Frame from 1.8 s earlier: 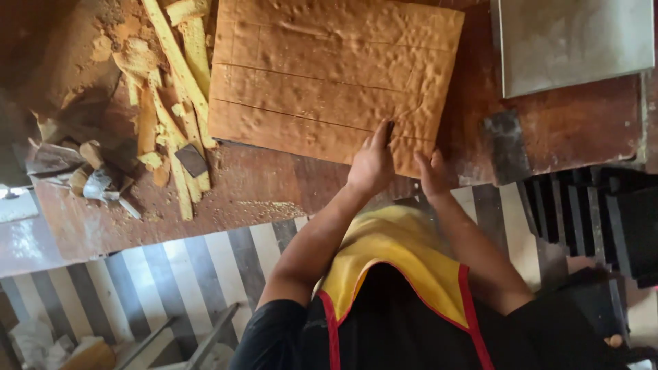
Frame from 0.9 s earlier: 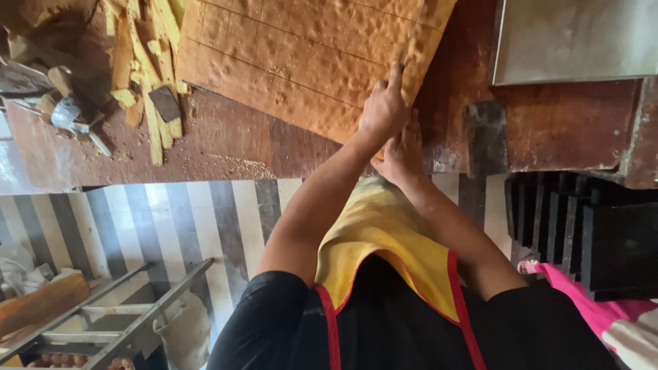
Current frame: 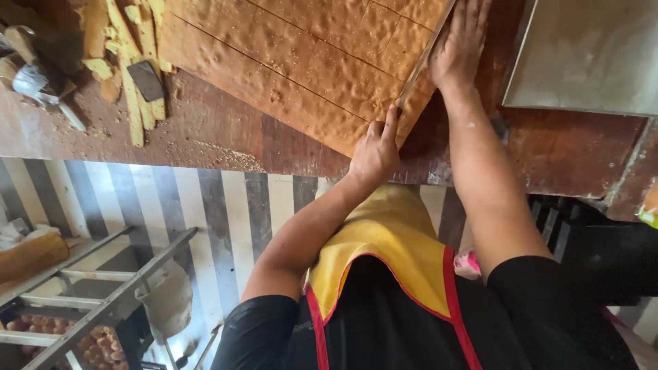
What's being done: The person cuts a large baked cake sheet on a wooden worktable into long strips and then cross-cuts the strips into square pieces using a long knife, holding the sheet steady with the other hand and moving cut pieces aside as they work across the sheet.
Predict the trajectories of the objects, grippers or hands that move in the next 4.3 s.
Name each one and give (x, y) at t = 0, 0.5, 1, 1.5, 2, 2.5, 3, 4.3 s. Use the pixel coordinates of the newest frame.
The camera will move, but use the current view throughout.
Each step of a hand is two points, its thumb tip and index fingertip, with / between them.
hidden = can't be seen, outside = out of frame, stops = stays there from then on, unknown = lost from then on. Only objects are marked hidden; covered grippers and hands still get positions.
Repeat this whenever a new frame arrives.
long knife: (417, 68) (412, 88) (399, 61) (288, 259) (389, 28) (396, 35) (308, 176) (380, 0)
left hand: (390, 142)/(390, 103) (389, 155)/(383, 118) (389, 113)/(385, 78) (279, 293)/(275, 273) (365, 92)/(366, 49) (379, 91)/(371, 53) (301, 213)/(300, 181) (371, 55)/(365, 12)
right hand: (452, 26)/outside (452, 26)/outside (348, 164)/(365, 127) (355, 140)/(386, 110) (349, 147)/(372, 94) (343, 142)/(369, 94) (344, 132)/(377, 78) (324, 133)/(356, 84)

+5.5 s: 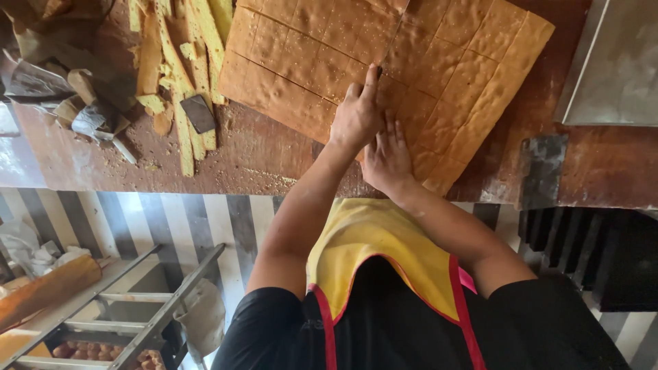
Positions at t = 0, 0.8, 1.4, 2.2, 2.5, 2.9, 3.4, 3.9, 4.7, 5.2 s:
long knife: (389, 47) (332, 164) (355, 65) (337, 110) (275, 253) (328, 66) (364, 2) (267, 247) outside (279, 178)
left hand: (376, 103)/(370, 65) (318, 211)/(317, 181) (345, 128)/(339, 88) (321, 161)/(321, 128) (273, 281)/(266, 264) (319, 124)/(309, 85) (353, 61)/(346, 15) (260, 275)/(258, 255) (349, 44)/outside (271, 215)/(270, 188)
right hand: (362, 159)/(371, 118) (358, 146)/(376, 99) (349, 141)/(363, 94) (337, 130)/(369, 79) (334, 123)/(366, 74) (327, 136)/(342, 79) (325, 138)/(351, 89) (325, 125)/(360, 72) (320, 125)/(346, 74) (316, 112)/(350, 60)

